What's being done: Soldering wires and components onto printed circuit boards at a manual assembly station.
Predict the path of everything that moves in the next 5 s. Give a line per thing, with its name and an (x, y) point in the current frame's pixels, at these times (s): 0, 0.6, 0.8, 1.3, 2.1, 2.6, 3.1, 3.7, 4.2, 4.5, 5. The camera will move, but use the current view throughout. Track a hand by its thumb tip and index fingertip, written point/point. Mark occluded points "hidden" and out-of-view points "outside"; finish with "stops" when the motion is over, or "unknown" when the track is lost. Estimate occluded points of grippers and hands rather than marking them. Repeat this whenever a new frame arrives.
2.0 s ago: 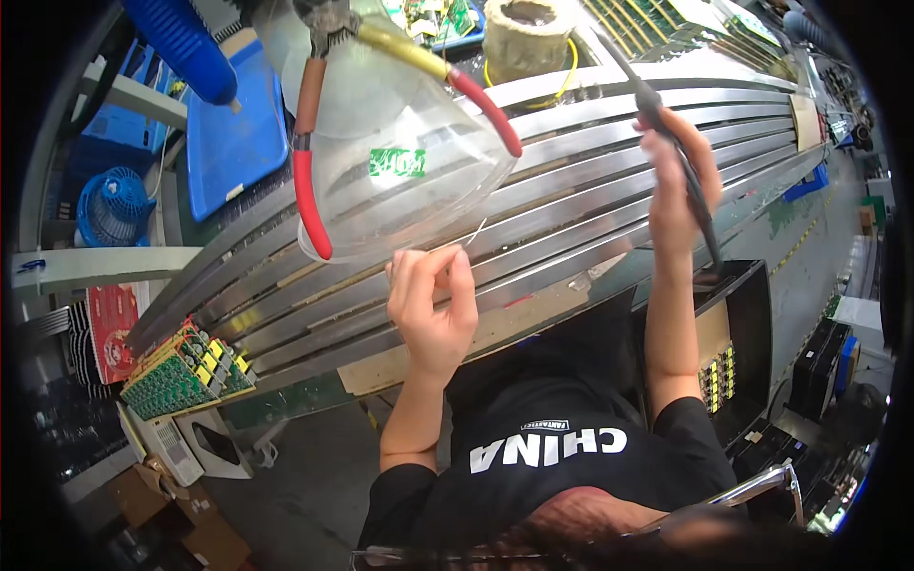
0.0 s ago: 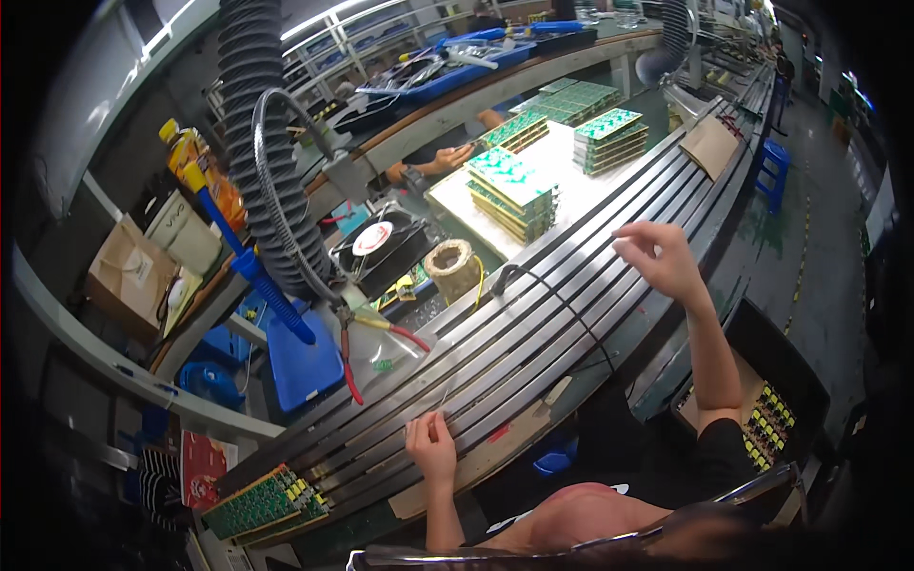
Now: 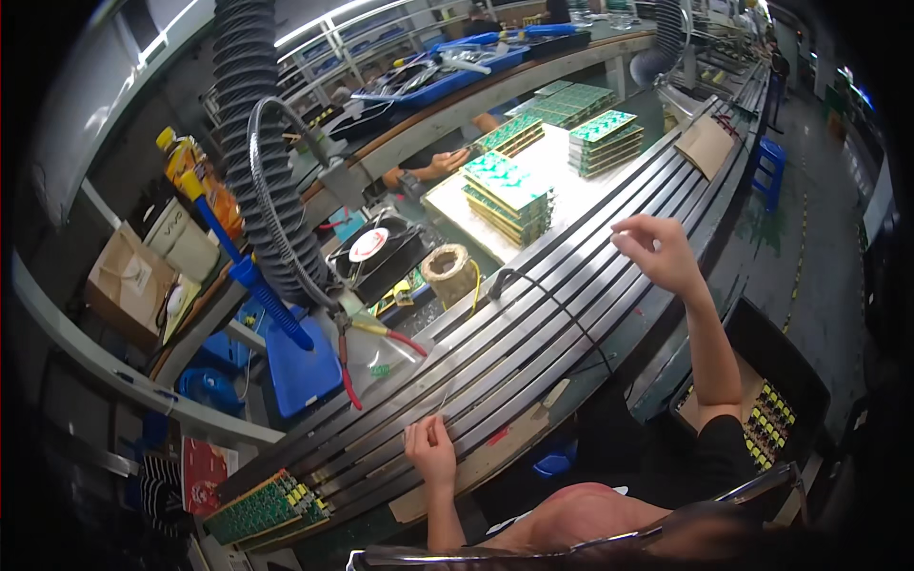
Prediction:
small clear zip bag of tips: hidden hidden hidden hidden hidden (510, 40) outside (495, 384) (473, 445) (459, 433) (456, 422)
thin solder wire: (441, 404) (442, 406) hidden hidden hidden hidden hidden hidden hidden hidden (483, 441)
left hand: (438, 422)/(438, 421) (441, 420)/(441, 425) (444, 420)/(445, 428) (474, 441)/(465, 455) (414, 408)/(414, 409) (402, 401)/(394, 399) (442, 415)/(439, 422) (491, 457)/(492, 463) (489, 456)/(493, 461) (475, 449)/(475, 456) (471, 436)/(470, 442)
right hand: (617, 248)/(611, 238) (648, 339)/(644, 332) (670, 372)/(670, 369) (679, 393)/(680, 395) (521, 41)/(521, 36) (522, 32)/(530, 35) outside (517, 378)/(523, 383) (498, 463)/(494, 458) (481, 449)/(477, 446) (480, 436)/(464, 431)

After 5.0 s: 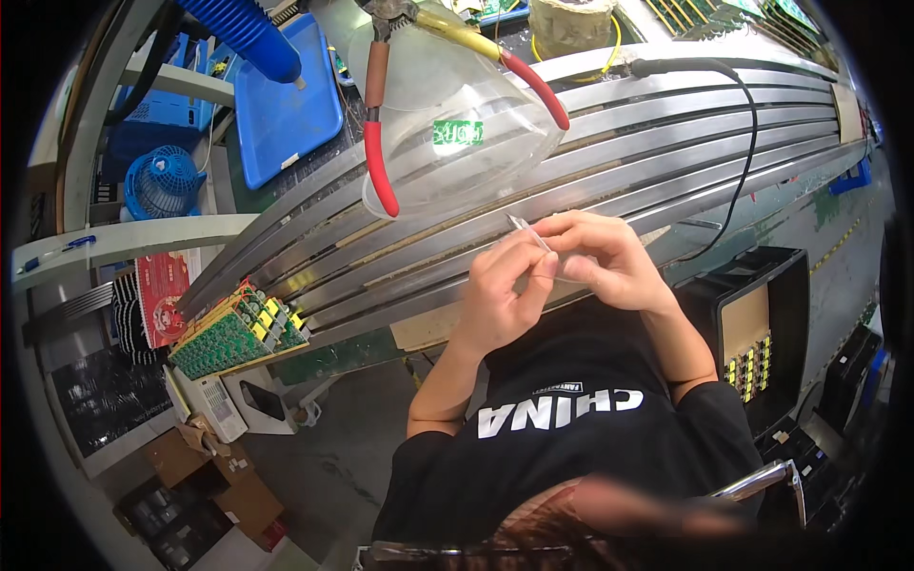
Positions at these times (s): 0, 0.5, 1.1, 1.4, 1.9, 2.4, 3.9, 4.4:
small clear zip bag of tips: (531, 236) (525, 234) (568, 228) (565, 233) (572, 232) (569, 223) (581, 235) (580, 236)
left hand: (548, 265)/(545, 274) (545, 263)/(540, 276) (555, 255)/(548, 248) (553, 263)/(549, 251) (557, 279)/(556, 263) (552, 265)/(551, 250) (559, 263)/(562, 260) (551, 262)/(555, 252)
right hand: (561, 270)/(543, 255) (551, 254)/(544, 250) (605, 226)/(597, 205) (601, 238)/(590, 218) (609, 237)/(595, 214) (606, 231)/(593, 205) (598, 250)/(587, 228) (594, 259)/(587, 230)

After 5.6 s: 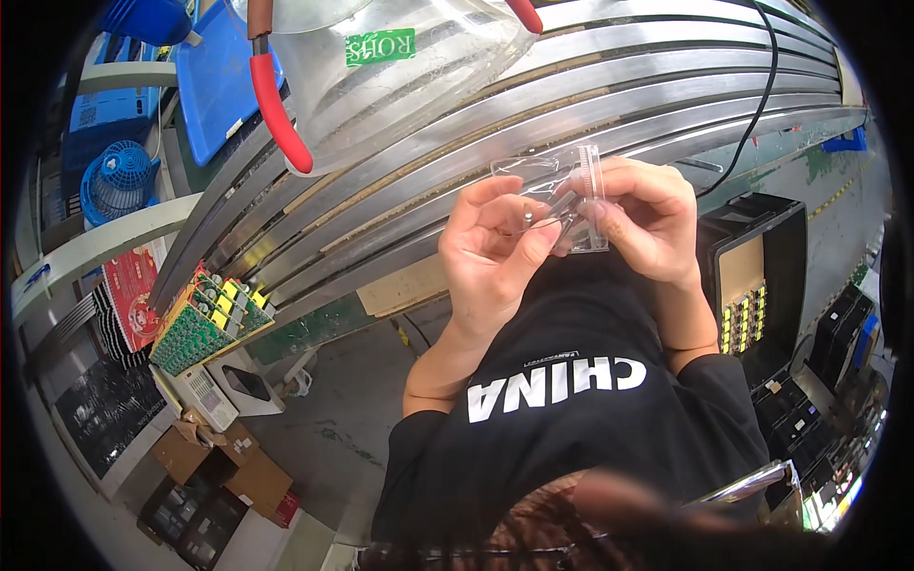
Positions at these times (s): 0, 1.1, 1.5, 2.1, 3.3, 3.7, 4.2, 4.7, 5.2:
left hand: (551, 239)/(513, 181) (547, 228)/(511, 179) (554, 240)/(521, 191) (556, 243)/(510, 192) (569, 239)/(529, 196) (563, 247)/(535, 208) (531, 249)/(521, 202) (529, 232)/(508, 197) (530, 231)/(509, 192)
right hand: (587, 211)/(573, 190) (594, 223)/(571, 192) (589, 227)/(571, 196) (590, 229)/(577, 207) (595, 222)/(580, 199) (590, 217)/(569, 199) (583, 226)/(565, 214) (574, 237)/(562, 217) (580, 223)/(565, 203)

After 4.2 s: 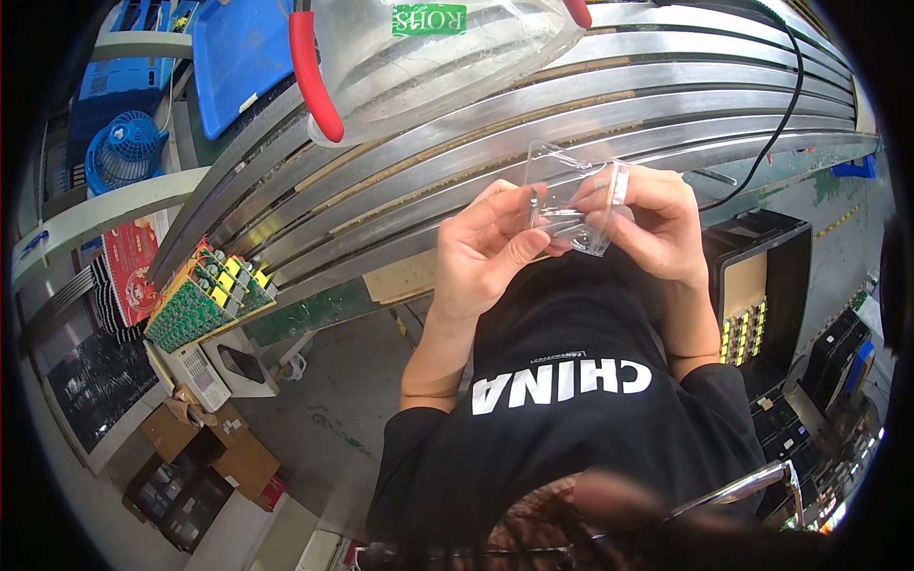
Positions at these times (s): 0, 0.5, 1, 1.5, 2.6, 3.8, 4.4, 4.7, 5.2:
small clear zip bag of tips: (574, 198) (574, 196) (583, 188) (589, 186) (571, 186) hidden hidden hidden hidden
silver soldering tip: hidden hidden hidden (545, 207) hidden hidden (539, 151) (550, 180) (569, 232)
left hand: (548, 244)/(541, 197) (547, 228)/(529, 190) (547, 226)/(530, 186) (543, 227)/(532, 189) (553, 200)/(542, 192) (543, 173)/(545, 165) (525, 152)/(527, 145) (555, 183)/(545, 177) (566, 244)/(559, 242)
right hand: (600, 226)/(584, 212) (591, 236)/(581, 215) (597, 223)/(585, 201) (604, 215)/(595, 197) (607, 188)/(613, 207) unknown

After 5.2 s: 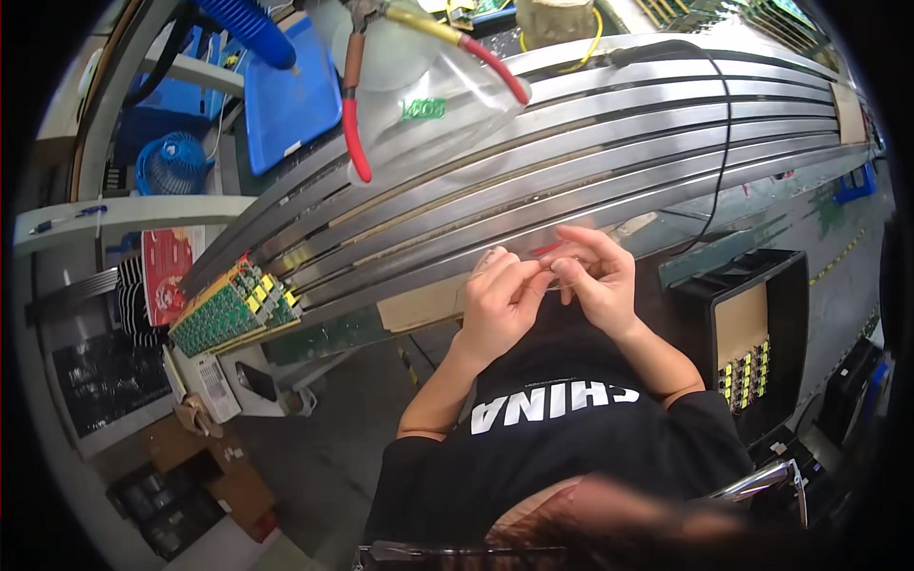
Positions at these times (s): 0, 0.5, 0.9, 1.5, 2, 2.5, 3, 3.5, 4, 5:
black soldering iron: (640, 54) (640, 54) (644, 51) (703, 143) (683, 186) (681, 193) (686, 176) (680, 144) (681, 147) (666, 210)
silver soldering tip: (548, 266) (489, 287) (479, 280) (489, 279) (558, 218) (577, 214) (568, 213) stops
red-handled cutting pliers: (393, 50) (393, 50) (393, 50) (393, 50) (393, 50) (393, 50) (393, 50) (393, 50) (393, 70) (587, 254)
left hand: (548, 277)/(542, 275) (477, 295)/(474, 292) (465, 289)/(462, 285) (475, 291)/(475, 281) (535, 229)/(542, 213) (554, 232)/(560, 214) (482, 222)/(485, 220) (335, 80)/(325, 127) (358, 140)/(357, 191) (582, 303)/(569, 302)
right hand: (557, 270)/(555, 223) (669, 88)/(676, 58) (642, 38)/(637, 37) (722, 157)/(715, 140) (698, 195)/(689, 174) (693, 203)/(683, 180) (704, 185)/(691, 161) (700, 154)/(688, 134) (697, 153)/(684, 134) (679, 224)/(663, 193)

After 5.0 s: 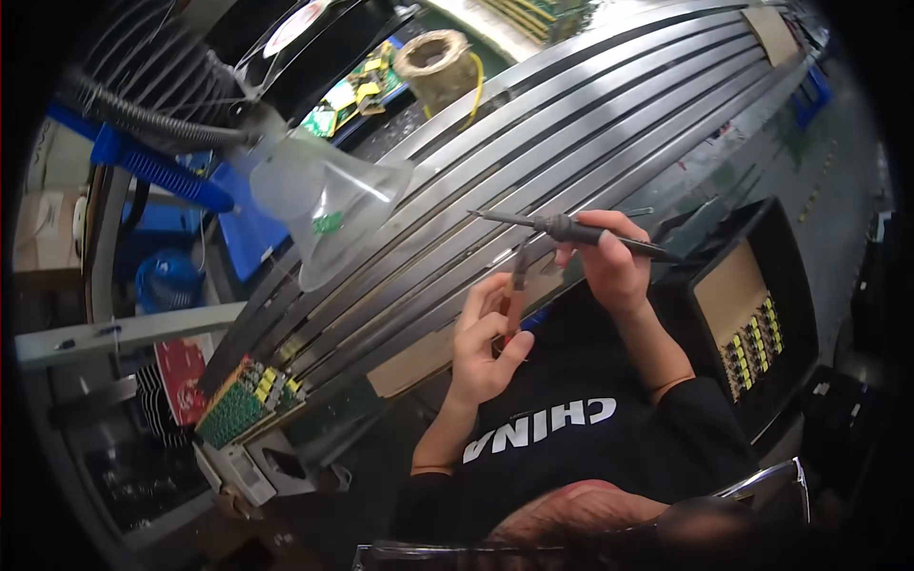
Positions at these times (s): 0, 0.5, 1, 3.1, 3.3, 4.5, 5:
black soldering iron: (574, 231) (552, 249) (535, 257) (545, 243) (537, 253) (547, 245) (538, 255)
red-handled cutting pliers: (516, 295) (508, 306) (502, 310) (499, 304) stops
left hand: (529, 339)/(517, 341) (528, 344)/(514, 351) (524, 347)/(509, 359) (520, 346)/(505, 358) stops
right hand: (595, 238)/(571, 215) (579, 243)/(548, 229) (566, 247)/(535, 242) (564, 255)/(555, 238) (560, 263)/(550, 246) (564, 260)/(557, 235) (556, 279)/(549, 258)

